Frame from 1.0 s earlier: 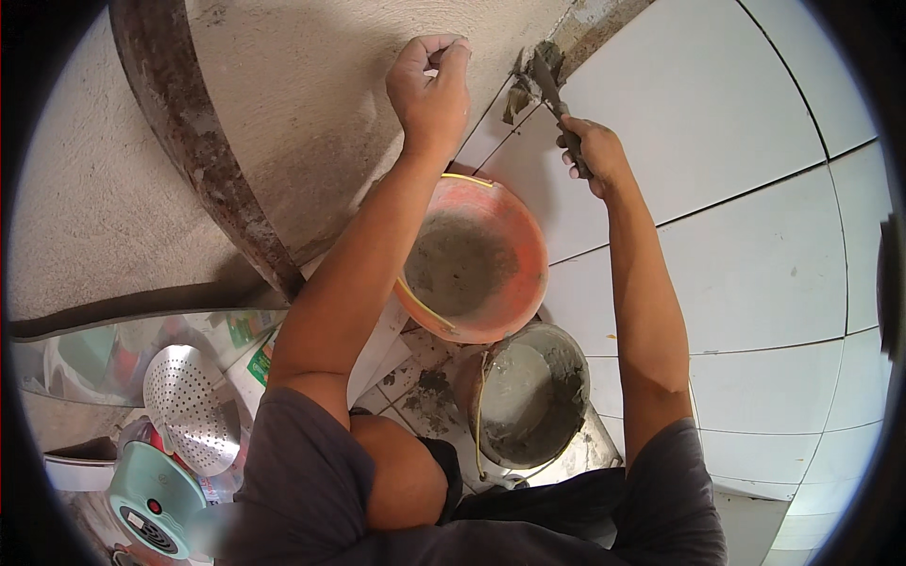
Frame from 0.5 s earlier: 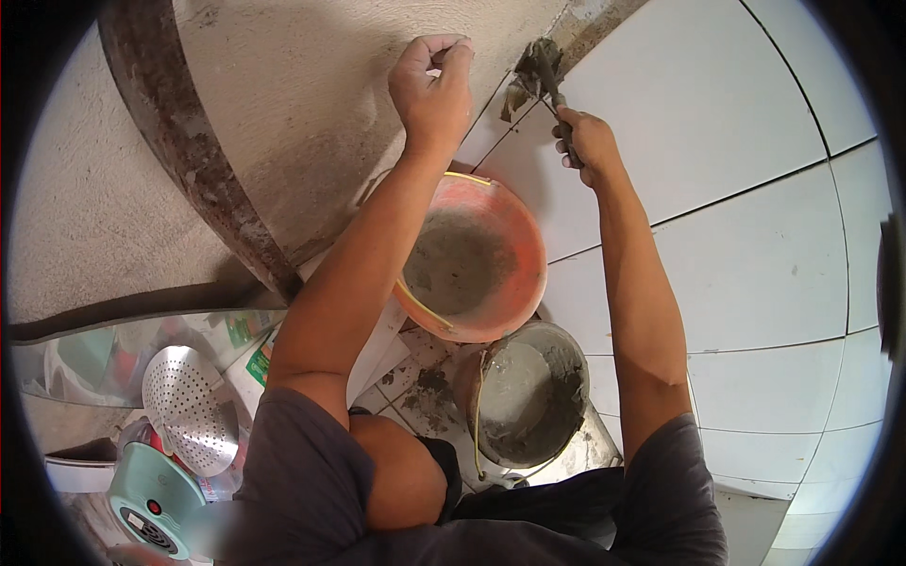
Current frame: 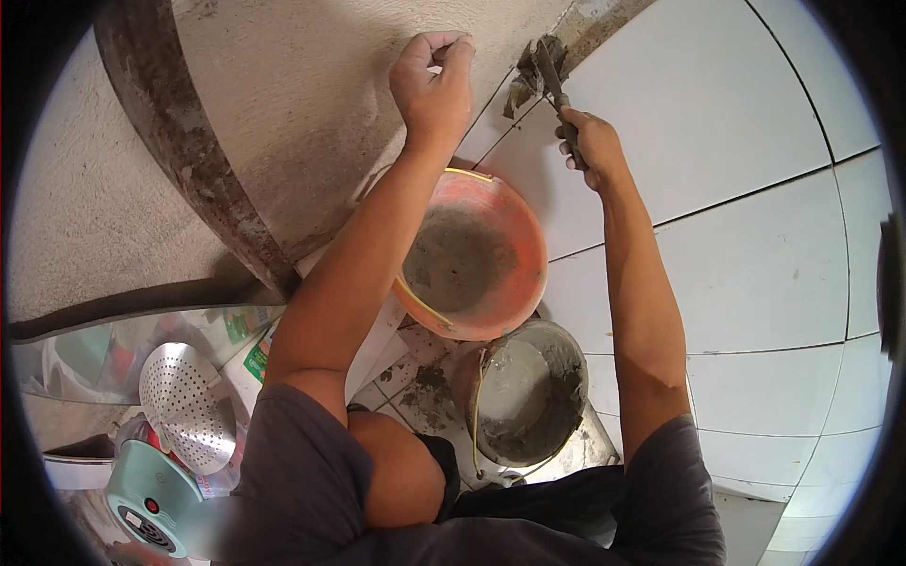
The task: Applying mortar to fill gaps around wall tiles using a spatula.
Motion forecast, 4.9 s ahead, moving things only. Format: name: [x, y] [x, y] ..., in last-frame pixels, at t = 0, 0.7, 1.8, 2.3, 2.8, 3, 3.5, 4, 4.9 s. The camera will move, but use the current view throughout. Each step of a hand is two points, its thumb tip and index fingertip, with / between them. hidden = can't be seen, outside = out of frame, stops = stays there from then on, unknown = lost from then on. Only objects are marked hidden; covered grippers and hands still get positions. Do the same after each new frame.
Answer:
mortar-covered spatula with dark handle: [559, 100] [549, 119] [554, 91] [591, 223] [553, 417] [553, 420] [548, 431] stops
left hand: [463, 43]/[463, 40] [465, 39]/[463, 36] [462, 41]/[462, 38] [455, 31]/[463, 40] [491, 48]/[494, 64] [497, 57]/[498, 71] [430, 183]/[404, 167] [479, 164]/[464, 144] [512, 125]/[481, 110]
right hand: [564, 108]/[556, 120] [557, 142]/[571, 146] [563, 113]/[576, 108] [597, 268]/[605, 251] [563, 428]/[560, 415] [560, 433]/[563, 423] [562, 405]/[572, 385] [571, 402]/[582, 382] [572, 403]/[579, 382]

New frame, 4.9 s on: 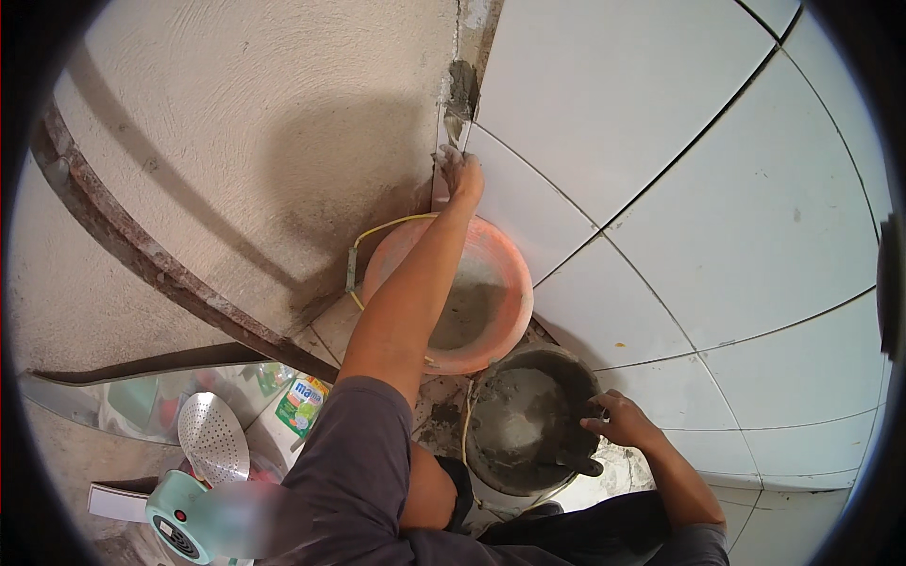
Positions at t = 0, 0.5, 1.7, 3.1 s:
left hand: [470, 155]/[442, 149] [464, 129]/[434, 112] [449, 166]/[428, 148] [428, 409]/[459, 411]
right hand: [583, 424]/[592, 400] [582, 416]/[590, 394] [586, 404]/[594, 386] [594, 385]/[603, 368]

